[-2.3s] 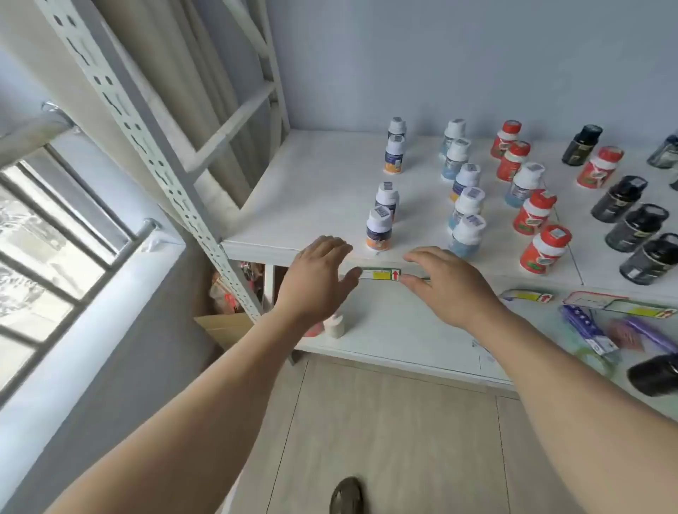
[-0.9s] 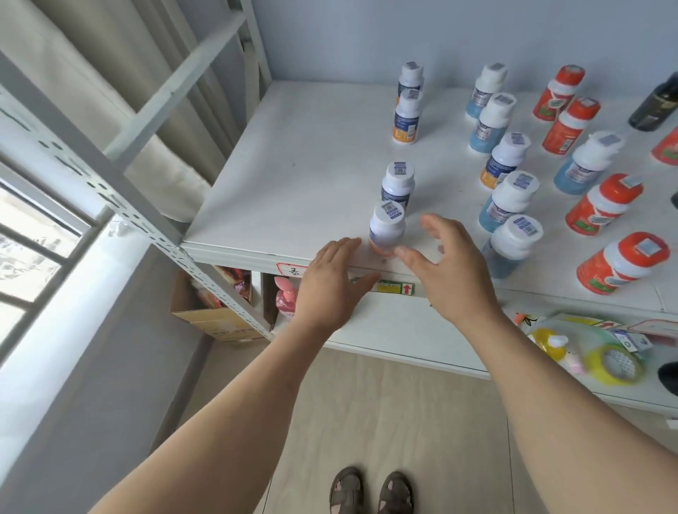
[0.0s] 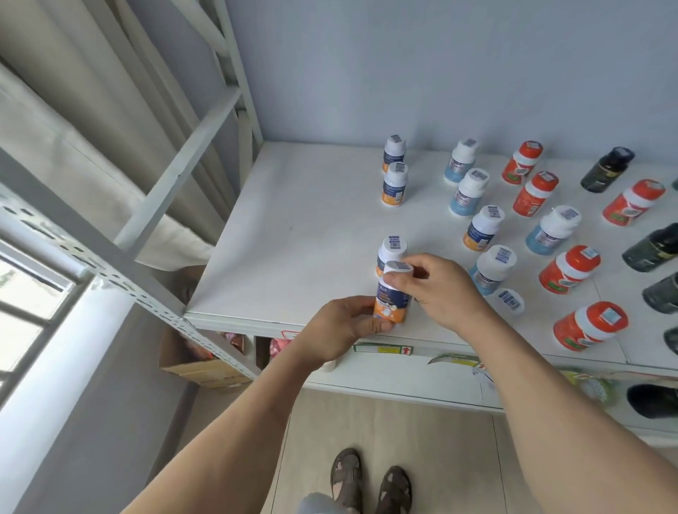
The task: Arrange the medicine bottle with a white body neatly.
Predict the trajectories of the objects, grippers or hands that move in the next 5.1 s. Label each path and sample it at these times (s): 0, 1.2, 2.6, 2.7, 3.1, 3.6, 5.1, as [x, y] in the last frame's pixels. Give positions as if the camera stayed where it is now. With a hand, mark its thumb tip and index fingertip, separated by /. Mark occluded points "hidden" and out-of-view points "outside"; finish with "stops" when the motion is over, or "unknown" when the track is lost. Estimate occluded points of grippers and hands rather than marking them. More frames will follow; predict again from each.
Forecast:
left hand: [392, 324]/[393, 306] [369, 263]/[361, 249] [382, 254]/[371, 236] [380, 251]/[371, 234] [378, 219]/[371, 207] [385, 198]/[369, 183] [381, 184]/[377, 170]
right hand: [387, 275]/[389, 264] [386, 257]/[385, 230] [389, 251]/[392, 225] [389, 252]/[392, 227] [401, 189]/[409, 172] [392, 176]/[392, 160] [391, 168]/[399, 152]

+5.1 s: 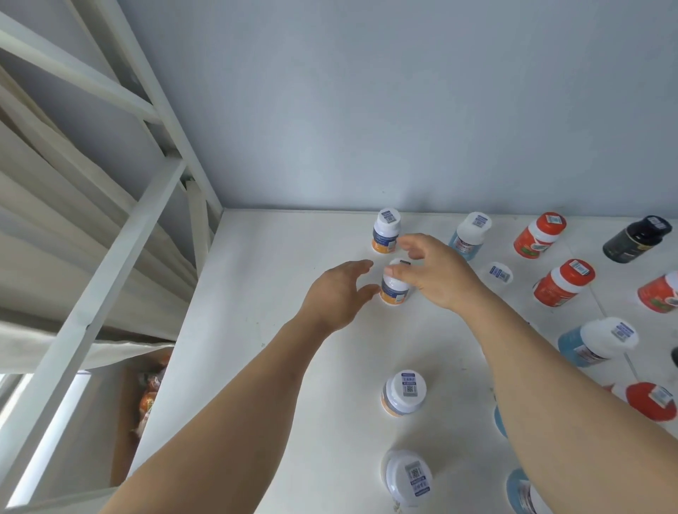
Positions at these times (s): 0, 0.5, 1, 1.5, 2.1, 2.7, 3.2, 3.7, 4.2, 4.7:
white bottle with navy and orange label: [386, 231] [386, 229] [393, 217] [394, 221] [393, 235] stops
left hand: [375, 282]/[368, 258] [377, 245]/[363, 225] [397, 234]/[396, 222] [382, 236]/[373, 218] [378, 242]/[374, 231] [464, 429]/[452, 405] outside outside/[464, 513] outside/[466, 513] outside/[488, 486]
right hand: [387, 267]/[395, 238] [382, 228]/[383, 207] [384, 201]/[398, 206] [389, 219]/[393, 201] [406, 226]/[405, 211] [519, 398]/[507, 364] outside outside outside outside/[609, 483]

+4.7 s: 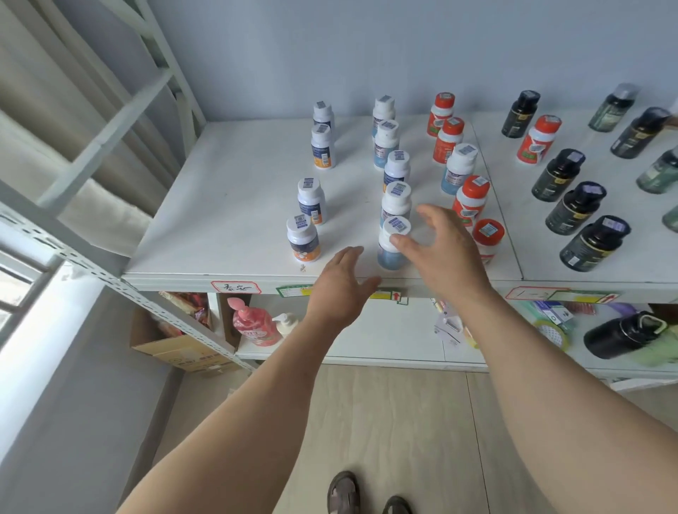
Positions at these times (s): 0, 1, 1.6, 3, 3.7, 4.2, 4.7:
white bottle with navy and orange label: [396, 170] [396, 170] [396, 170] [396, 170] [396, 170] [396, 172] [399, 146]
left hand: [377, 275]/[358, 244] [389, 264]/[391, 247] [371, 249]/[362, 225] [390, 201]/[394, 187] [378, 189]/[375, 168] [384, 170]/[375, 152] [401, 157]/[404, 153]
right hand: [395, 237]/[415, 209] [379, 209]/[398, 201] [381, 235]/[395, 212] [381, 167]/[398, 161] [384, 185]/[397, 171] [388, 166]/[393, 151] [395, 125]/[397, 130]

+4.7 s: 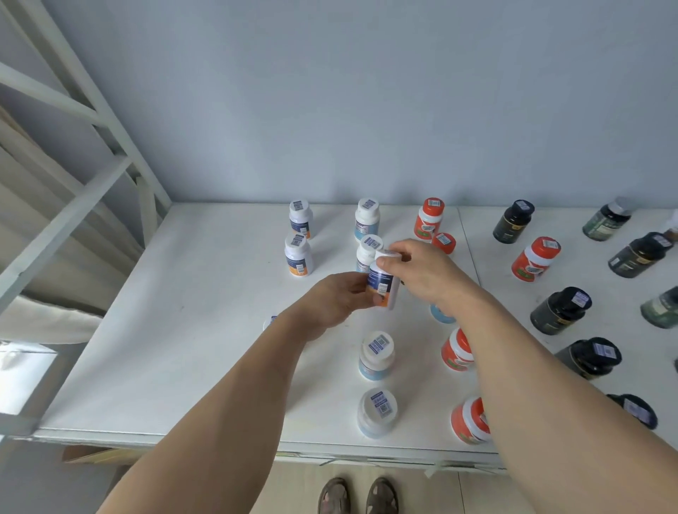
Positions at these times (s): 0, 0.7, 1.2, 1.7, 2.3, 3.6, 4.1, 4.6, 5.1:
white bottle with navy and orange label: [383, 279] [369, 276] [317, 280] [287, 290] [297, 292] stops
left hand: [386, 300]/[389, 287] [341, 275]/[341, 255] [285, 270]/[287, 261] [260, 269]/[266, 260] [320, 249]/[320, 242] [374, 262]/[375, 251] [354, 259]/[351, 235] [352, 238]/[348, 216] [357, 227]/[348, 206]
right hand: [379, 257]/[381, 258] [365, 265]/[370, 253] [313, 275]/[319, 261] [280, 290]/[290, 275] [356, 236]/[365, 218] [366, 224]/[374, 228] [362, 256]/[371, 241] [369, 228]/[382, 208] [362, 211]/[369, 199]

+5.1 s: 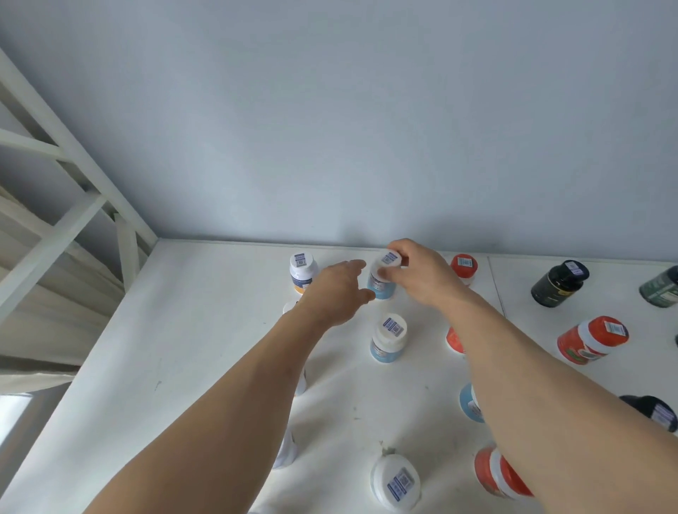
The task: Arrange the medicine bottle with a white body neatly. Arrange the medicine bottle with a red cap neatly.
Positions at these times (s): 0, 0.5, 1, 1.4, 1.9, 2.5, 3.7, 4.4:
white bottle with light blue label: [385, 273] [392, 260] [395, 262] [385, 279] stops
left hand: [371, 290]/[360, 258] [392, 284]/[393, 271] [393, 285]/[393, 269] [365, 282]/[361, 267] [369, 280]/[364, 267] [421, 376]/[411, 349] outside outside
right hand: [378, 270]/[385, 252] [385, 237]/[396, 238] [390, 238]/[401, 238] [376, 276]/[388, 268] [390, 274]/[397, 249] [451, 372]/[448, 345] outside outside

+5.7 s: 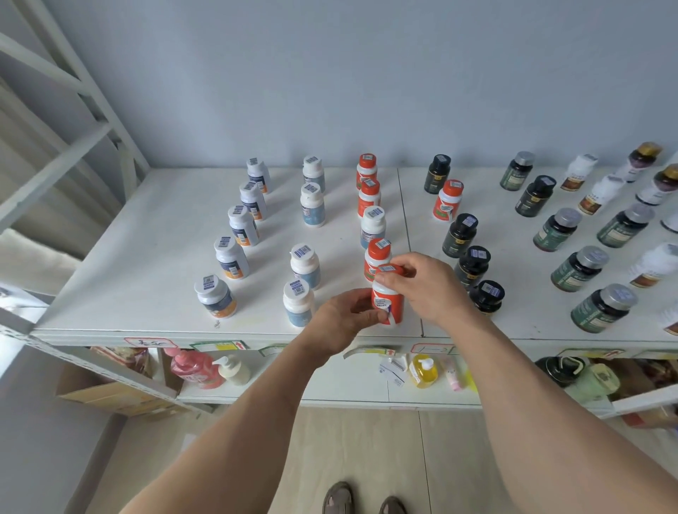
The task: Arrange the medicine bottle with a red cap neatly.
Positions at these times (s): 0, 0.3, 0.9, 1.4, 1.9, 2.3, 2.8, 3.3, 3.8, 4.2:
white bottle with light blue label: [373, 226] [373, 226] [373, 226] [373, 226] [373, 226] [373, 226] [373, 226] [373, 226] [372, 213] [373, 203]
left hand: [388, 313]/[387, 299] [390, 308]/[385, 294] [366, 300]/[358, 275] [368, 258]/[354, 242] [386, 259]/[381, 251] [387, 248]/[383, 246] [374, 253]/[367, 234] [364, 235]/[359, 214] [369, 225]/[362, 211] [375, 220]/[373, 218]
right hand: [377, 272]/[386, 263] [379, 269]/[387, 259] [372, 305]/[379, 279] [376, 251]/[383, 225] [375, 228]/[381, 217] [373, 217]/[380, 212] [368, 239]/[376, 223] [374, 220]/[387, 206] [368, 196]/[372, 182] [369, 179]/[372, 172]

